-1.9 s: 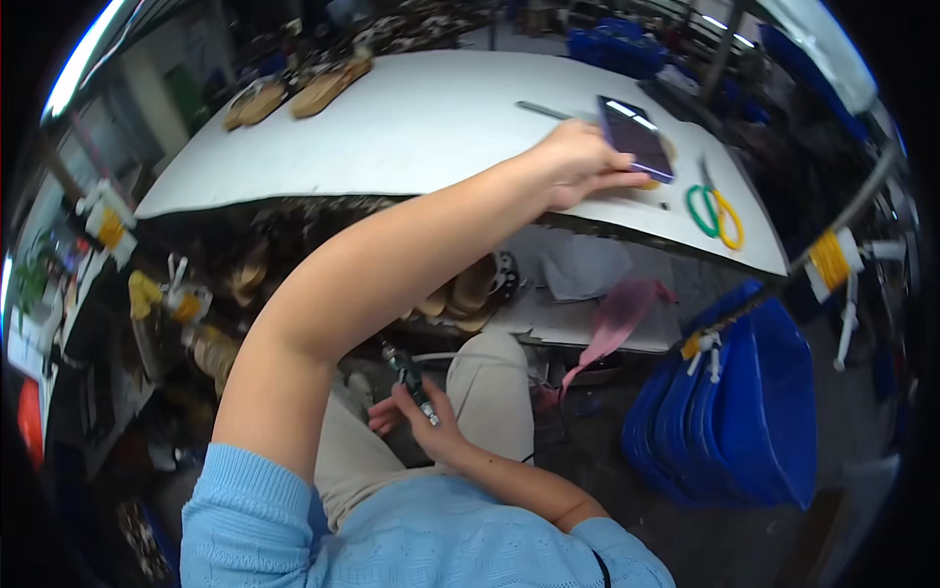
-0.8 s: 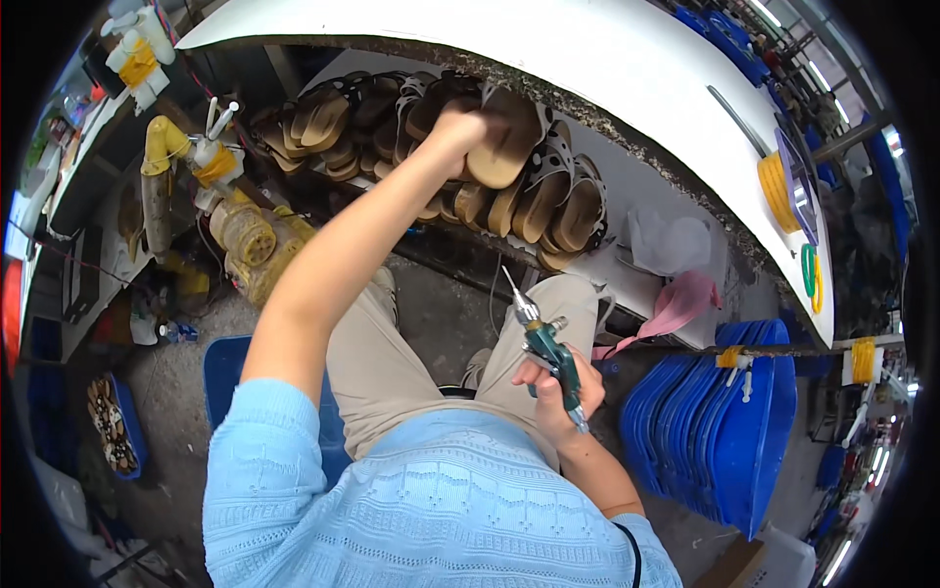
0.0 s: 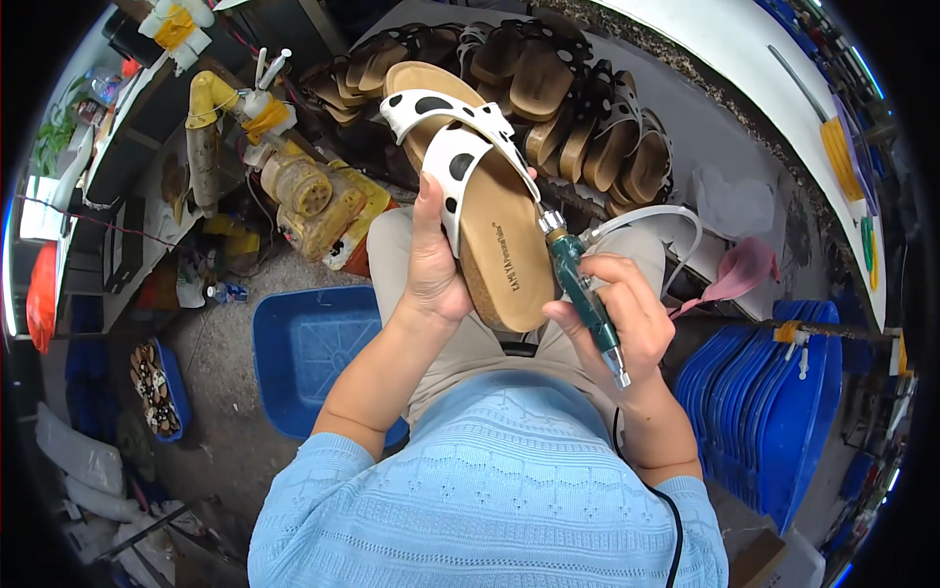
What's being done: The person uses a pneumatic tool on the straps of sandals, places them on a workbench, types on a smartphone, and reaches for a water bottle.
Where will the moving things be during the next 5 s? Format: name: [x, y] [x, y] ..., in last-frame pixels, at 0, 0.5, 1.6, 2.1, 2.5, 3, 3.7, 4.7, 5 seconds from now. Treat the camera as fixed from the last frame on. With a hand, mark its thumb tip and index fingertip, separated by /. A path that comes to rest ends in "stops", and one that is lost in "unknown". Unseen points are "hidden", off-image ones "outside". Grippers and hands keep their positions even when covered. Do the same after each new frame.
green pneumatic tool: [577, 287] [571, 282] [570, 293] [610, 301] [512, 341] [482, 337] [498, 348] [612, 281] [597, 241]
white sandal with black dots: [473, 198] [476, 204] [469, 203] [436, 189] [478, 193] [474, 194] [473, 201] [473, 238] [482, 253]
left hand: [408, 171]/[498, 146] [416, 175]/[508, 157] [397, 175]/[504, 155] [352, 178]/[451, 135] [367, 175]/[502, 137] [349, 185]/[503, 125] [364, 181]/[503, 136] [336, 175]/[501, 133] [358, 176]/[482, 140]
right hand: [534, 308]/[586, 302] [536, 297]/[580, 288] [541, 312]/[589, 301] [570, 333]/[612, 324] [503, 366]/[554, 339] [480, 360]/[529, 338] [495, 384]/[554, 351] [565, 311]/[626, 302] [557, 263]/[598, 254]

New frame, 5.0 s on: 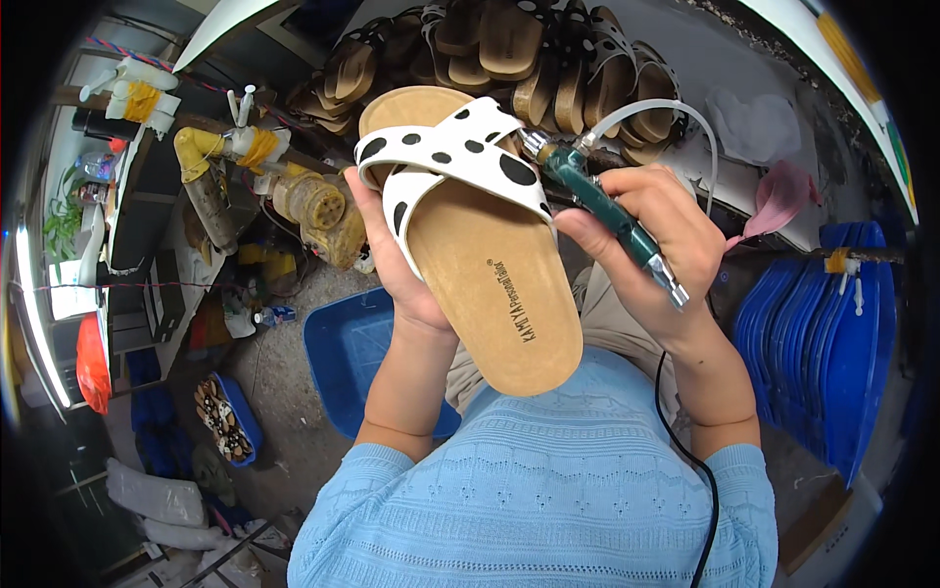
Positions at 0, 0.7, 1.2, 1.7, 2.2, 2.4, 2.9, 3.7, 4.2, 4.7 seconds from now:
green pneumatic tool: [590, 196] [570, 228] [582, 236] [592, 234] [599, 234] [600, 227] [643, 262] [465, 295] [438, 290] [441, 308]
white sandal with black dots: [470, 235] [469, 248] [465, 247] [464, 247] [466, 246] [466, 240] [485, 222] [464, 179] [452, 182] [448, 186]
left hand: [336, 187]/[442, 116] [349, 167]/[497, 118] [352, 161]/[496, 115] [349, 172]/[491, 119] [353, 169]/[493, 122] [356, 166]/[491, 124] [366, 161]/[497, 123] [360, 187]/[509, 132] [349, 202]/[498, 121] [348, 195]/[489, 119]
right hand: [550, 229]/[595, 210] [546, 252]/[597, 234] [560, 259]/[610, 242] [564, 257]/[608, 242] [570, 255]/[611, 243] [566, 253]/[608, 236] [603, 331]/[646, 280] [495, 306]/[525, 286] [489, 315]/[507, 294] [498, 338]/[521, 319]

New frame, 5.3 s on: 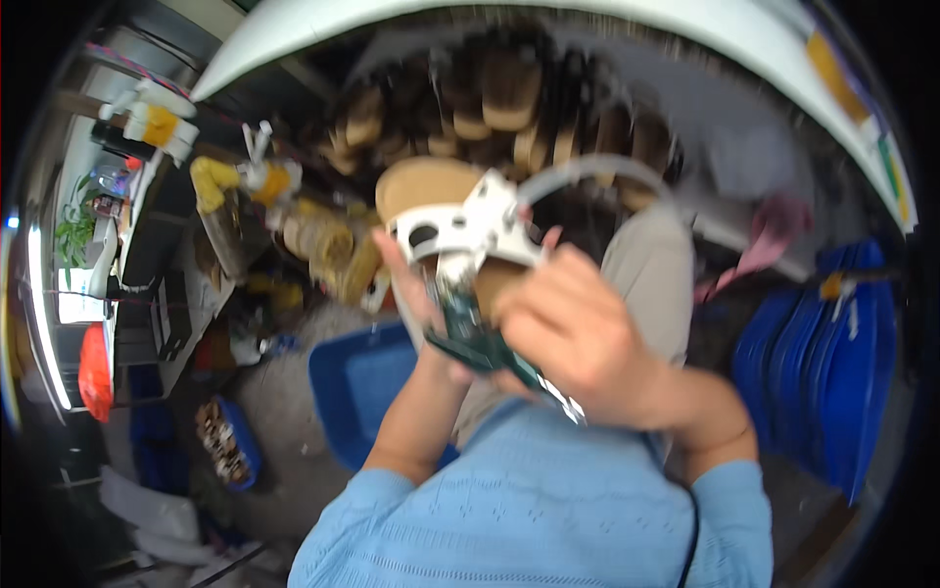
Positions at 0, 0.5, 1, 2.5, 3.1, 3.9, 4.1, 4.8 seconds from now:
green pneumatic tool: [477, 335] [697, 277] [643, 258] [628, 230] [609, 253] [554, 297] [549, 304] [557, 320]
white sandal with black dots: [463, 235] outside outside outside stops
black sandal with white dots: [511, 88] [511, 88] [511, 88] [516, 167] [410, 238] [398, 244] [393, 247] [406, 237]
left hand: [361, 237]/[488, 184] outside [555, 4]/outside [534, 245]/[519, 177] [342, 251]/[469, 174] [343, 246]/[478, 176] [354, 243]/[474, 176] [338, 245]/[468, 171]
right hand: [494, 367]/[524, 338] [672, 336]/[694, 303] [618, 286]/[635, 267] [571, 245]/[626, 251] [540, 296]/[611, 280] [524, 320]/[566, 311] [527, 325]/[567, 320] [538, 344]/[584, 342]

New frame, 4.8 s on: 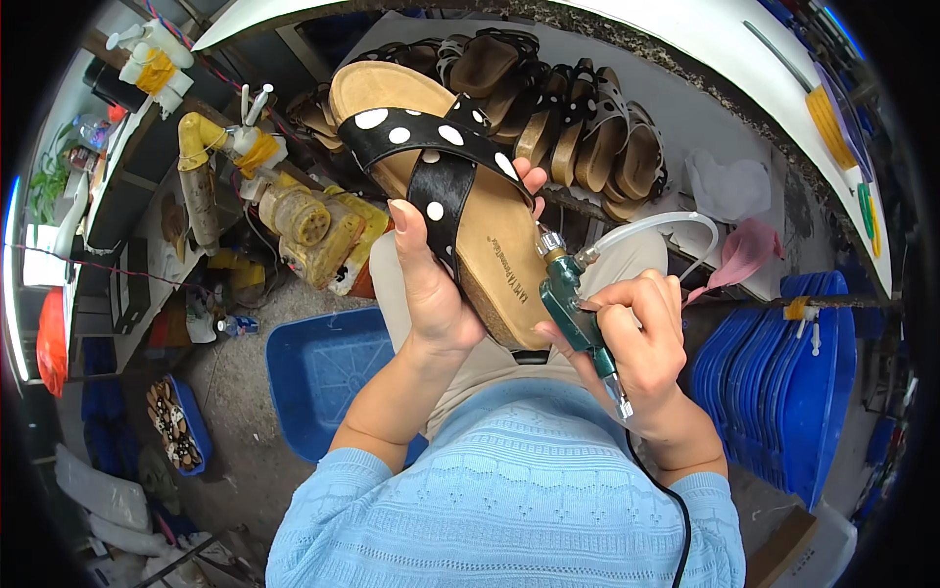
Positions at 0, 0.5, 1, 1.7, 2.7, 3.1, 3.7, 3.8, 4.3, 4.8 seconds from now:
green pneumatic tool: [573, 309] [614, 298] [579, 357] [480, 339] [540, 352] [672, 269] [661, 209] [663, 213] [698, 218] [698, 218]
black sandal with white dots: [452, 201] [420, 177] [483, 155] [467, 163] [501, 178] [443, 174] [531, 196] [557, 194] outside outside
left hand: [358, 204]/[498, 151] [328, 209]/[439, 132] [370, 144]/[542, 103] [317, 177]/[520, 103] [345, 183]/[536, 116] [310, 199]/[438, 121] [394, 157]/[521, 121] [422, 147]/[547, 123] outside outside
right hand: [549, 332]/[600, 331] [591, 320]/[619, 321] [538, 390]/[604, 363] [515, 363]/[537, 337] [562, 381]/[595, 353] [653, 269]/[686, 280] [664, 222]/[672, 209] [670, 218]/[677, 207] [843, 168]/[861, 154] unknown

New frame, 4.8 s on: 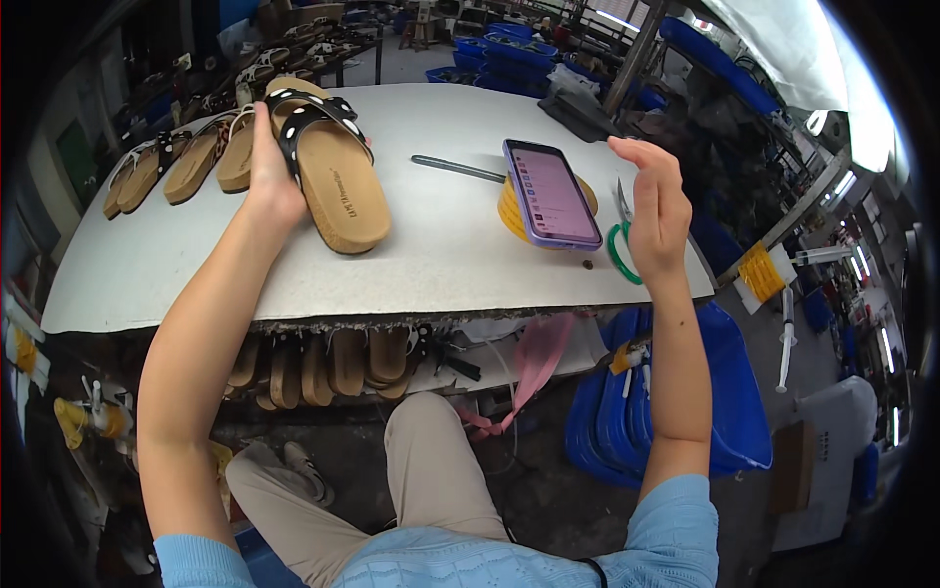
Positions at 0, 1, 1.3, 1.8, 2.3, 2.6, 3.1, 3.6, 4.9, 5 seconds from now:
right hand: [640, 167]/[619, 147] [589, 166]/[560, 155] [609, 165]/[569, 155] [612, 165]/[572, 165] [641, 223]/[584, 224] [655, 212]/[595, 202] [650, 206]/[592, 196] [637, 212]/[583, 203] [607, 230]/[562, 204] [631, 223]/[575, 202]

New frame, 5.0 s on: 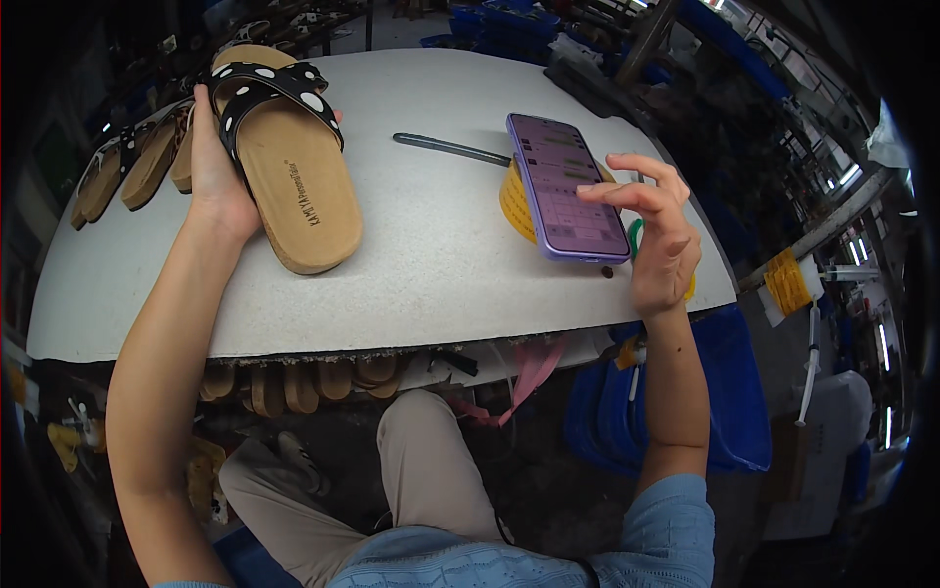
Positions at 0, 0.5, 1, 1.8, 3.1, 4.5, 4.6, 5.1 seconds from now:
right hand: [672, 236]/[597, 195] [658, 231]/[596, 194] [616, 261]/[572, 173] [616, 274]/[569, 172] [617, 266]/[566, 178] [621, 267]/[568, 183] [615, 272]/[560, 189] [677, 232]/[605, 179]

